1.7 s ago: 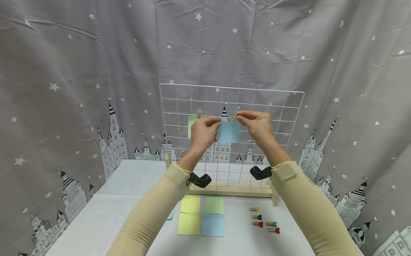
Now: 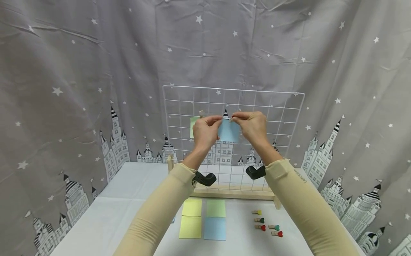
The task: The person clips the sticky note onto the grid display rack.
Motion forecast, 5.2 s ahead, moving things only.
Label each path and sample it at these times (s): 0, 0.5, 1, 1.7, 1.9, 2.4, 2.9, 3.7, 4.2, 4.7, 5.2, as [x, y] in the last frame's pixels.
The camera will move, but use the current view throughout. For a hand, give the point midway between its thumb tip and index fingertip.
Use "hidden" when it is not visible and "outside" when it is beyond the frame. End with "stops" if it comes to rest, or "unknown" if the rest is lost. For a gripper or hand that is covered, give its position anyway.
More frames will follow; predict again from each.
left hand: [215, 119] [214, 118] [215, 118] [215, 118] [215, 119] [214, 119] [212, 120] [202, 135] [188, 144] [177, 155] [167, 168]
right hand: [224, 117] [225, 115] [224, 116] [223, 114] [224, 114] [226, 114] [228, 114] [234, 126] [243, 137] [252, 148] [257, 163]

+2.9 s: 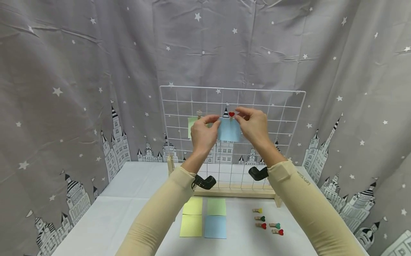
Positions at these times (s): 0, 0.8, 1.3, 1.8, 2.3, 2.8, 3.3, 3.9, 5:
left hand: [212, 119] [202, 134] [188, 143] [177, 154] [167, 168] [161, 177] [158, 185] [155, 192] [152, 201]
right hand: [227, 112] [234, 125] [243, 136] [252, 147] [257, 161] [264, 172] [268, 183] [269, 191] [268, 208]

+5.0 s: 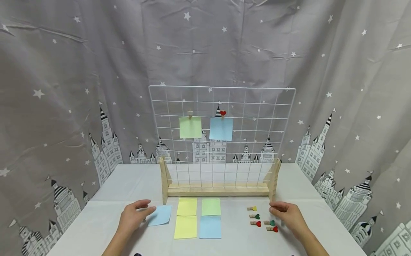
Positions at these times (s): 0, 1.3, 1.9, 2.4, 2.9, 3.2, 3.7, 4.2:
blue sticky note: [160, 215] [162, 215] [162, 216] [159, 214] [158, 212] [160, 208] [170, 205] [177, 202]
teal heart clothespin: [270, 223] [270, 223] [269, 222] [270, 217] [273, 213] [274, 210] [273, 206] [276, 198]
left hand: [145, 203] [148, 209] [147, 209] [144, 207] [141, 206] [142, 203] [154, 199] [161, 196]
right hand: [262, 206] [264, 218] [264, 221] [264, 218] [267, 215] [268, 210] [266, 204] [270, 194]

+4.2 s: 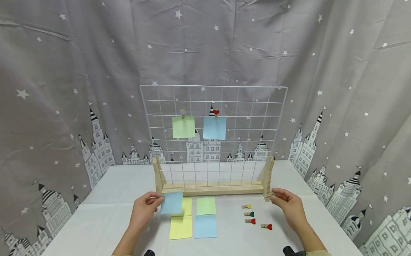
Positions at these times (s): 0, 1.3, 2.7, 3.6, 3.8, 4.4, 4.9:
blue sticky note: [171, 203] [187, 182] [219, 158] [234, 142] [235, 140] [240, 134] [244, 129]
teal heart clothespin: [270, 196] [271, 175] [265, 146] [258, 135] [260, 132] [256, 123] [253, 118]
left hand: [155, 197] [171, 175] [202, 152] [217, 137] [219, 134] [224, 128] [228, 123]
right hand: [264, 192] [264, 172] [257, 145] [253, 133] [254, 131] [250, 122] [247, 116]

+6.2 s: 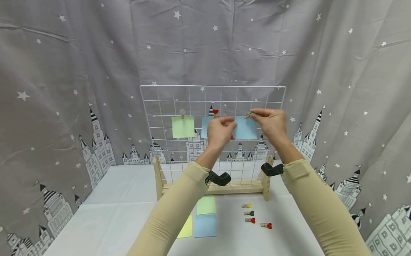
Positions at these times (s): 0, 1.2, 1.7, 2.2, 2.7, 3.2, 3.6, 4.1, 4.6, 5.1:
left hand: [228, 121] [228, 122] [228, 121] [227, 121] [225, 123] [223, 127] [220, 130] [203, 137] [185, 146] [165, 166]
right hand: [243, 113] [239, 113] [239, 112] [239, 111] [239, 112] [243, 115] [245, 120] [248, 131] [252, 144] [259, 164]

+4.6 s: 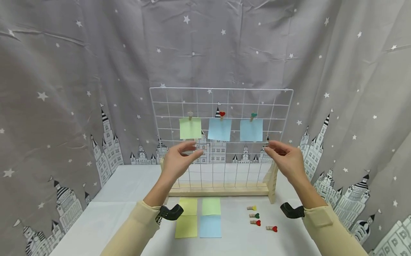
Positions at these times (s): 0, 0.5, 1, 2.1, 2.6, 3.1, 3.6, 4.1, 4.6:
left hand: [192, 147] [173, 166] [165, 181] [172, 195] [172, 195] [175, 197] [174, 198] [174, 197] [172, 195]
right hand: [259, 145] [265, 165] [264, 178] [263, 207] [263, 217] [264, 227] [265, 229] [266, 230] [265, 225]

